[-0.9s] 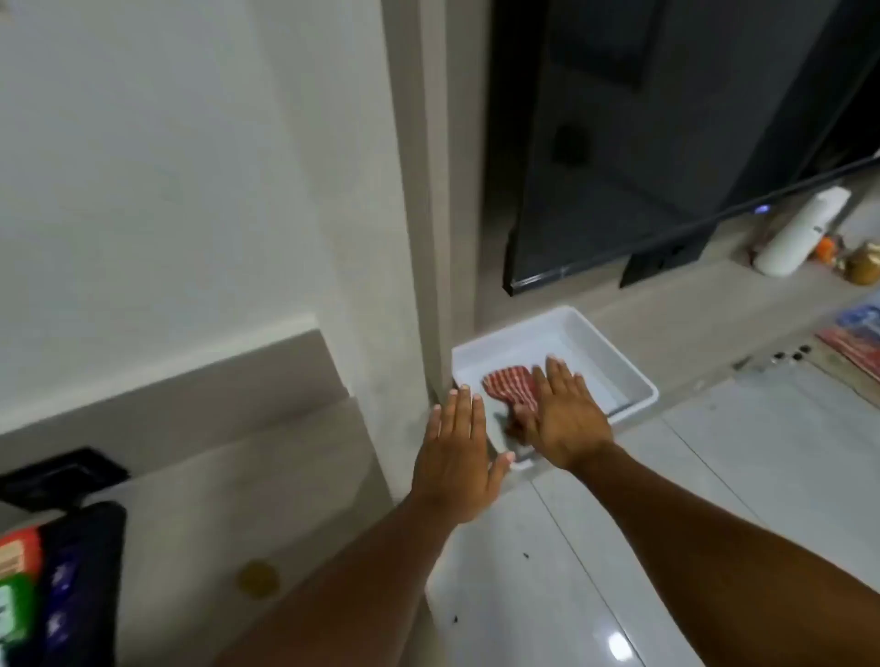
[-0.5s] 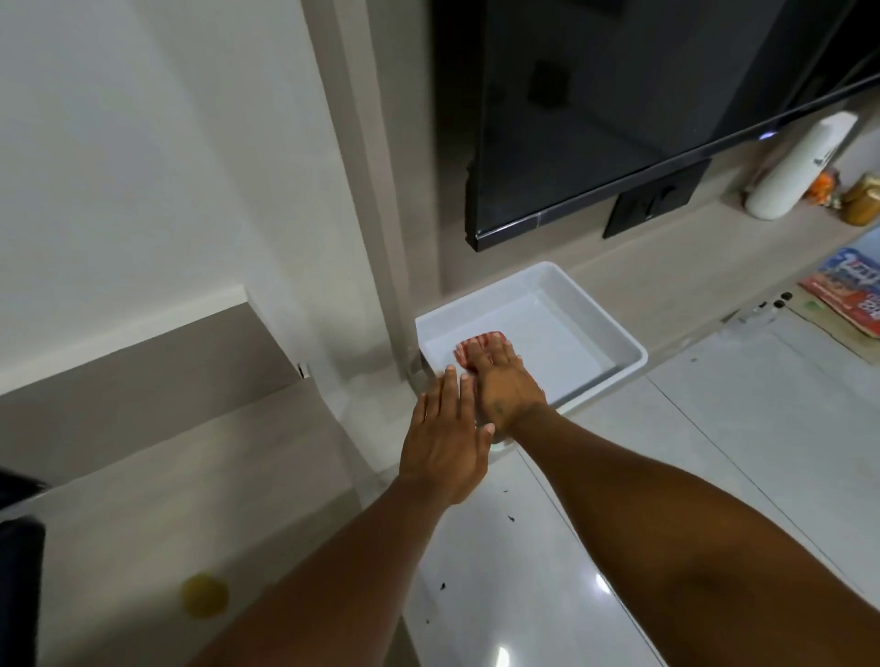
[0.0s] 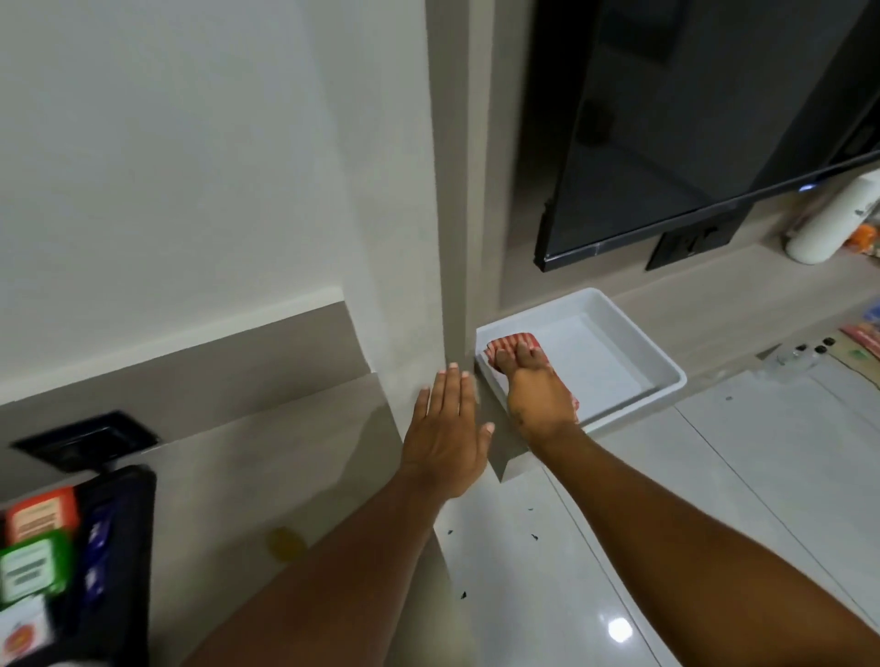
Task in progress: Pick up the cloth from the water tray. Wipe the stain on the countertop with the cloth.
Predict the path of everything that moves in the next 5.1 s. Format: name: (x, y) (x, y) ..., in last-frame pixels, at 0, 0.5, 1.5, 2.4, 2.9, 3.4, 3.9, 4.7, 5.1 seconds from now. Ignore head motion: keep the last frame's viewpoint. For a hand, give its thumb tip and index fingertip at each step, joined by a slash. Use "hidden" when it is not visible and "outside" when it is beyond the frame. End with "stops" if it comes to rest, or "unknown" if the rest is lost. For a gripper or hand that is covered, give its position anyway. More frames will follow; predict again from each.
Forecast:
red and white checked cloth: (517, 358) (372, 562) (358, 501) (276, 460) (276, 498) (277, 547) (286, 639) (266, 662) (355, 565)
left hand: (491, 422)/(466, 374) outside/(249, 597) outside/(220, 654) outside/(212, 652) outside/(199, 662) outside outside outside outside
right hand: (492, 393)/(504, 338) (376, 629)/(349, 548) (319, 550)/(361, 477) (248, 506)/(264, 446) (263, 561)/(265, 487) (259, 618)/(263, 533) outside/(267, 627) outside/(252, 638) (302, 605)/(352, 531)

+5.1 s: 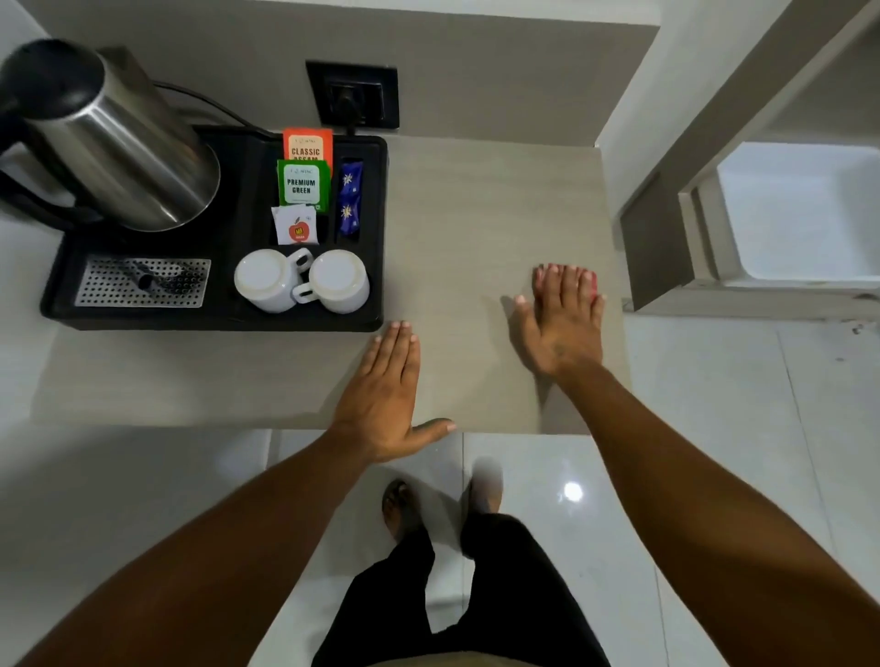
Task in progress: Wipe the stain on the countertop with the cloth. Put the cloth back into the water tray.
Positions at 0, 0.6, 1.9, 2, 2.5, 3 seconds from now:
red and white checked cloth: (565, 289) (567, 193) (546, 316) (554, 308) (762, 194) (758, 198)
left hand: (452, 418)/(408, 336) (459, 389)/(419, 317) (481, 367)/(446, 299) (518, 344)/(485, 276) (708, 227)/(698, 163) (706, 226)/(691, 174)
right hand: (525, 294)/(560, 268) (528, 202)/(553, 182) (531, 337)/(524, 303) (535, 327)/(529, 293) (737, 223)/(737, 176) (720, 198)/(723, 203)

